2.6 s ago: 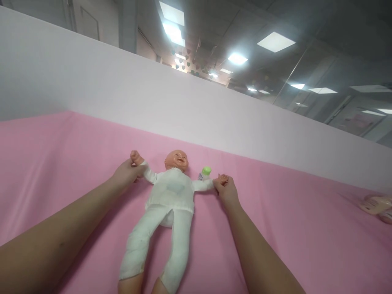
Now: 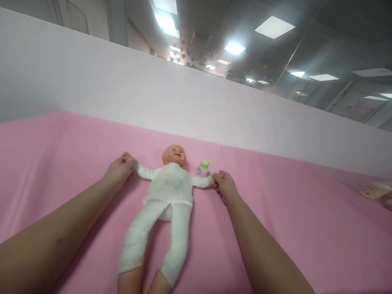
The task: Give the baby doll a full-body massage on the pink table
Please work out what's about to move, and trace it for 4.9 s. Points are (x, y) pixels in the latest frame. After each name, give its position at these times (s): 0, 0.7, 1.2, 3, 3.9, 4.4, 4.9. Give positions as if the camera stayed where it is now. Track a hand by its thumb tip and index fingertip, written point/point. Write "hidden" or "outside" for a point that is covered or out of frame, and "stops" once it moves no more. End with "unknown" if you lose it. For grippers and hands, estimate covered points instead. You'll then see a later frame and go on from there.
left hand: (137, 164)/(134, 165) (160, 187)/(169, 178) (136, 164)/(134, 164) (143, 163)/(141, 160) (128, 159)/(123, 159) (149, 207)/(161, 191) (151, 210)/(163, 195)
right hand: (212, 175)/(216, 173) (191, 191)/(181, 182) (213, 173)/(218, 169) (209, 175)/(217, 166) (215, 173)/(219, 168) (213, 177)/(217, 173) (212, 171)/(219, 168)

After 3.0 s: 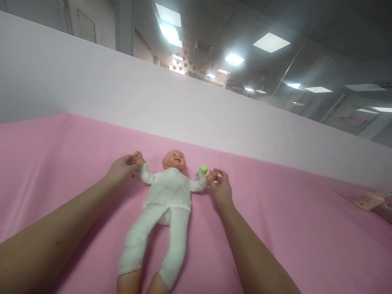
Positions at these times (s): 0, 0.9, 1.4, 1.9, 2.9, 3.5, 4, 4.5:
left hand: (144, 166)/(142, 163) (128, 162)/(124, 161) (148, 210)/(160, 195) (151, 213)/(164, 198) (154, 240)/(176, 226) (151, 192)/(162, 185) (154, 219)/(171, 210) (155, 207)/(170, 199)
right hand: (207, 180)/(216, 172) (213, 178)/(218, 173) (211, 182)/(215, 179) (211, 176)/(218, 173) (212, 179)/(216, 178) (190, 185)/(186, 174) (209, 177)/(215, 169) (210, 177)/(217, 172)

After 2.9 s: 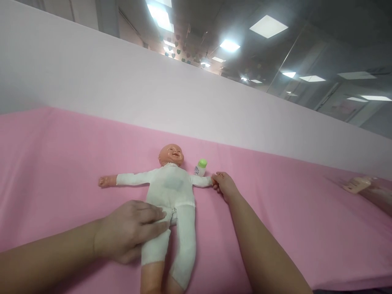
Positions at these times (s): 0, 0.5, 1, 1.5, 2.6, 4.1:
left hand: (155, 244)/(178, 228) (149, 192)/(160, 183) (154, 221)/(171, 210) (154, 208)/(169, 198) (154, 235)/(172, 235) (156, 214)/(174, 206)
right hand: (212, 174)/(215, 172) (190, 182)/(185, 171) (208, 172)/(214, 163) (210, 172)/(217, 166) (212, 178)/(213, 178) (213, 170)/(215, 170)

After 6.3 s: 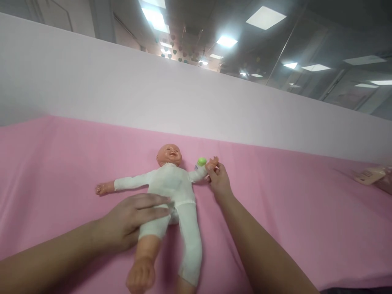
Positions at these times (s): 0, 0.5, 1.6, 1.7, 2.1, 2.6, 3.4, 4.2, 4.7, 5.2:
baby doll in white outfit: (171, 193) (170, 193) (171, 195) (170, 194) (162, 196) (157, 194) (157, 193) (156, 197) stops
left hand: (152, 226)/(171, 214) (150, 209)/(168, 198) (153, 235)/(171, 216) (151, 230)/(166, 212) (144, 207)/(140, 199) (142, 184)/(141, 187) (133, 167)/(128, 160) (150, 182)/(153, 169) (136, 169)/(134, 168) (137, 175)/(140, 174)

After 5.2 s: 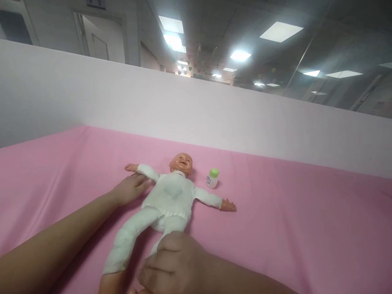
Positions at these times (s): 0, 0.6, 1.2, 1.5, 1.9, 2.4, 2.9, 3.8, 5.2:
left hand: (151, 181)/(154, 180) (166, 192)/(170, 178) (139, 174)/(142, 173) (154, 174)/(154, 170) (165, 190)/(167, 178) (142, 169)/(139, 171) (154, 174)/(153, 170) (145, 170)/(145, 172) (152, 176)/(151, 173)
right hand: outside/(141, 283) (177, 219)/(173, 196) outside outside/(150, 274) (177, 221)/(172, 203) outside/(158, 281) (162, 265)/(156, 249) (146, 282)/(146, 267) (165, 248)/(165, 228)

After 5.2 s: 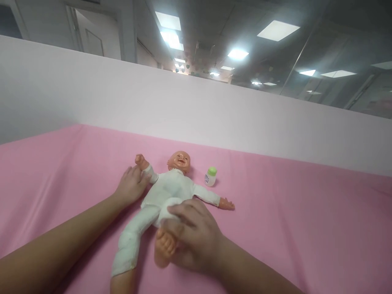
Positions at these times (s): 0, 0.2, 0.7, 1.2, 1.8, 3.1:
left hand: (150, 175)/(149, 172) (147, 181)/(145, 180) unknown
right hand: (164, 248)/(163, 227) (147, 289)/(155, 281) (167, 253)/(167, 235) (178, 211)/(172, 197) (153, 291)/(157, 273) (161, 277)/(147, 264)

